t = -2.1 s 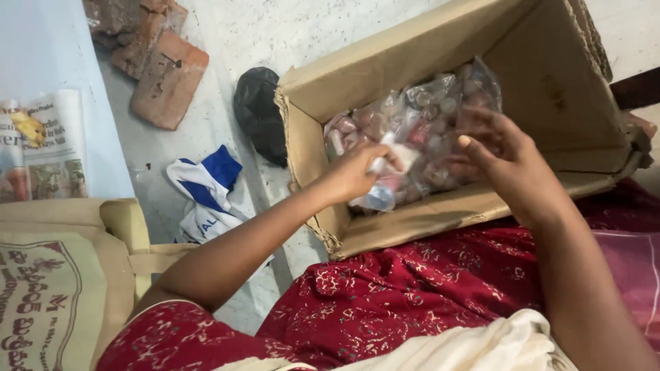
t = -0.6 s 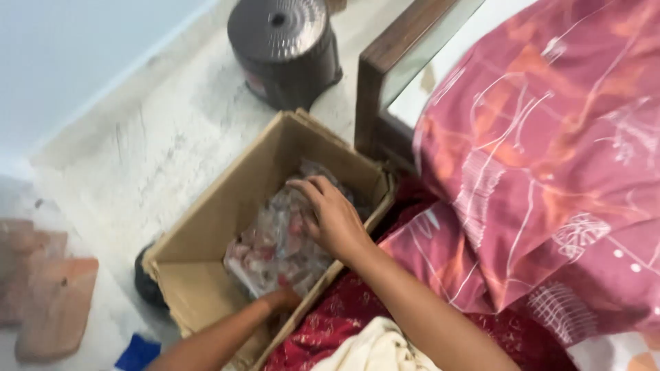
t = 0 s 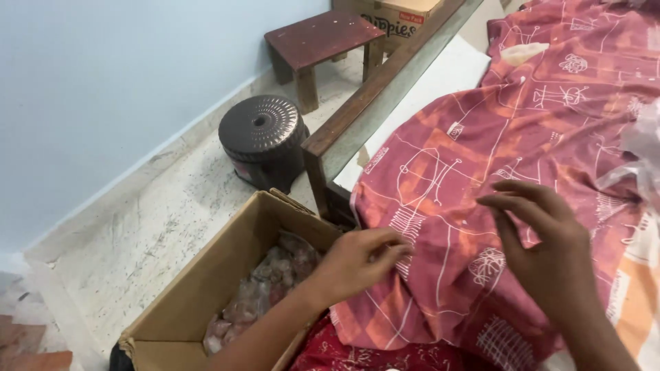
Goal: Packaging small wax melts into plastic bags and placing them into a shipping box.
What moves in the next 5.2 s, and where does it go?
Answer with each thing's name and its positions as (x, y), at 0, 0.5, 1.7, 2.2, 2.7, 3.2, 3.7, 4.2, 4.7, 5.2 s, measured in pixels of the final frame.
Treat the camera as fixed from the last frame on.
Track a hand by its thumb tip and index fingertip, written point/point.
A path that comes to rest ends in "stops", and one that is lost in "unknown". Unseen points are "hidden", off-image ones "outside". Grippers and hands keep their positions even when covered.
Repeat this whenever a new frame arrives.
clear zip bag with cream wax melt: hidden hidden (529, 121) (528, 117) (492, 110) (518, 116) (528, 98) stops
clear zip bag with blue and pink wax melts: hidden hidden (645, 103) (645, 103) (645, 103) (650, 104) (625, 120) (571, 179) stops
left hand: (401, 252)/(408, 250) (558, 173)/(558, 162) (520, 128)/(533, 141) (488, 137)/(511, 138) (466, 127)/(454, 109) (496, 136)/(474, 98) (582, 174)/(570, 98) (533, 158)/(535, 136) (546, 152)/(553, 144) (550, 143)/(554, 118)
right hand: (490, 214)/(480, 199) (578, 161)/(581, 138) (598, 177)/(552, 173) (561, 187)/(543, 194) (583, 176)/(608, 144) outside outside (630, 145)/(638, 119) (635, 160)/(631, 138) (614, 186)/(617, 173)

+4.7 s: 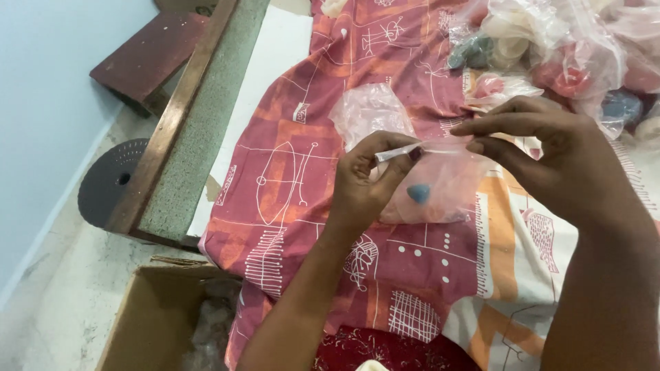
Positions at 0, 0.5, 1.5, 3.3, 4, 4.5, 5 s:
clear zip bag with blue and pink wax melts: (428, 183) (423, 196) (484, 168) (453, 180) (477, 199) (481, 187) (484, 182)
left hand: (410, 156)/(414, 147) (404, 157)/(399, 134) (461, 200)/(464, 182) (423, 196)/(403, 106) (444, 208)/(433, 124) (453, 192)/(438, 105) (451, 182)/(445, 109)
right hand: (478, 148)/(470, 129) (469, 180)/(468, 167) (504, 112)/(520, 112) unknown

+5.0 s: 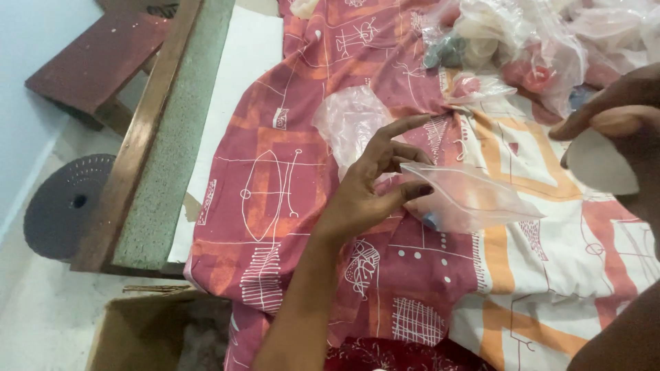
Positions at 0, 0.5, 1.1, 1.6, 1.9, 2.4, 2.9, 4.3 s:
round white wax melt: (601, 163) (574, 156) (439, 206) (454, 205) (445, 199) (452, 202) (455, 203) (448, 202)
left hand: (430, 196)/(422, 122) (414, 173)/(412, 130) (412, 176)/(415, 144) (412, 167)/(411, 155) (413, 171)/(412, 158) (422, 176)/(421, 158) (426, 176)/(428, 160) (431, 182)/(428, 165)
right hand: (510, 176)/(486, 135) (534, 186)/(560, 122) (521, 209)/(520, 179) (545, 190)/(549, 175) (526, 184)/(516, 150) (449, 185)/(457, 155) (447, 181)/(453, 164) (444, 184)/(453, 171)

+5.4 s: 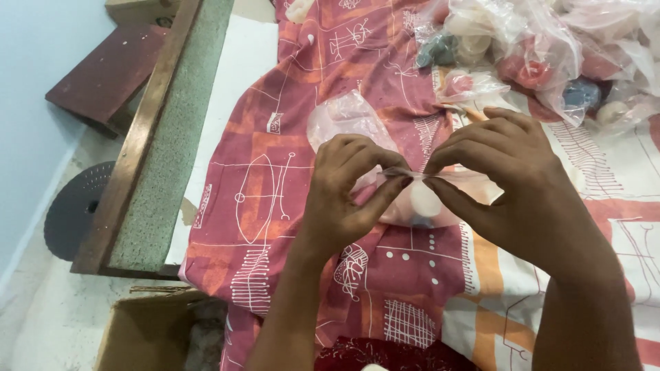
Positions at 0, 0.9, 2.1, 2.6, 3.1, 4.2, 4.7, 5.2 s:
left hand: (405, 182)/(401, 169) (417, 188)/(412, 170) (411, 178)/(404, 161) (415, 182)/(412, 166) (414, 180)/(409, 162) (413, 175)/(417, 164) (421, 175)/(421, 159) (429, 178)/(428, 163)
right hand: (431, 186)/(437, 174) (437, 193)/(443, 171) (443, 185)/(446, 167) (437, 188)/(441, 169) (447, 189)/(450, 168) (445, 193)/(449, 173) (452, 184)/(454, 166) (461, 188)/(461, 169)

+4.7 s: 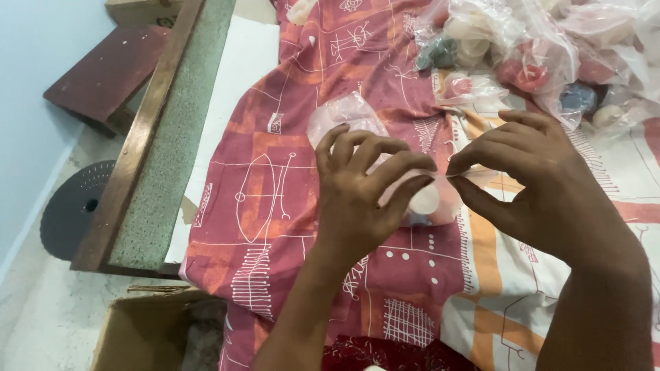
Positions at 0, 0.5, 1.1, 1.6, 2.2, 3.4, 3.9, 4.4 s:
clear zip bag with blue and pink wax melts: (433, 198) (437, 199) (434, 198) (440, 198) (441, 198) (453, 197) (448, 198) (443, 200)
round white wax melt: (423, 199) (426, 202) (426, 202) (425, 202) (429, 201) (445, 201) (441, 201) (438, 200)
left hand: (425, 178)/(425, 163) (433, 182)/(432, 167) (439, 185)/(437, 174) (434, 181)/(427, 167) (421, 181)/(414, 169) (405, 175)/(400, 148) (429, 195)/(422, 170) (411, 177)/(417, 166)
right hand: (455, 188)/(457, 170) (464, 191)/(464, 173) (472, 190)/(471, 170) (488, 188)/(489, 168) (512, 184)/(517, 172) (534, 180)/(530, 171) (493, 192)/(491, 162) (463, 188)/(468, 172)

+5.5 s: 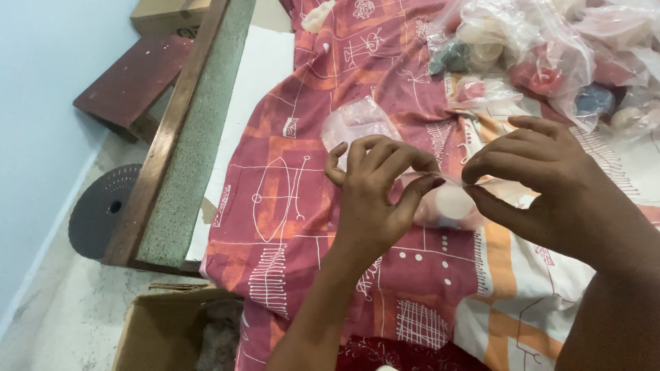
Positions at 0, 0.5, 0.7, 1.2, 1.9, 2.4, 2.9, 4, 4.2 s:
clear zip bag with blue and pink wax melts: (456, 202) (462, 201) (460, 205) (459, 207) (461, 211) (467, 216) (468, 218) (467, 174) (455, 167)
round white wax melt: (453, 202) (457, 201) (457, 205) (452, 208) (446, 214) (452, 220) (462, 220) (470, 196) (456, 186)
left hand: (438, 181)/(432, 167) (433, 182)/(428, 169) (443, 191)/(433, 176) (451, 192)/(443, 181) (449, 191)/(448, 184) (451, 202)/(453, 191) (460, 204)/(450, 192) (414, 161)/(413, 169) (404, 158)/(393, 150)
right hand: (473, 199)/(473, 179) (497, 191)/(498, 177) (490, 202)/(489, 182) (496, 197)/(498, 180) (499, 198)/(507, 183) (487, 211)/(489, 185) (491, 205)/(499, 187) (508, 134)/(511, 120) (514, 140)/(524, 105)

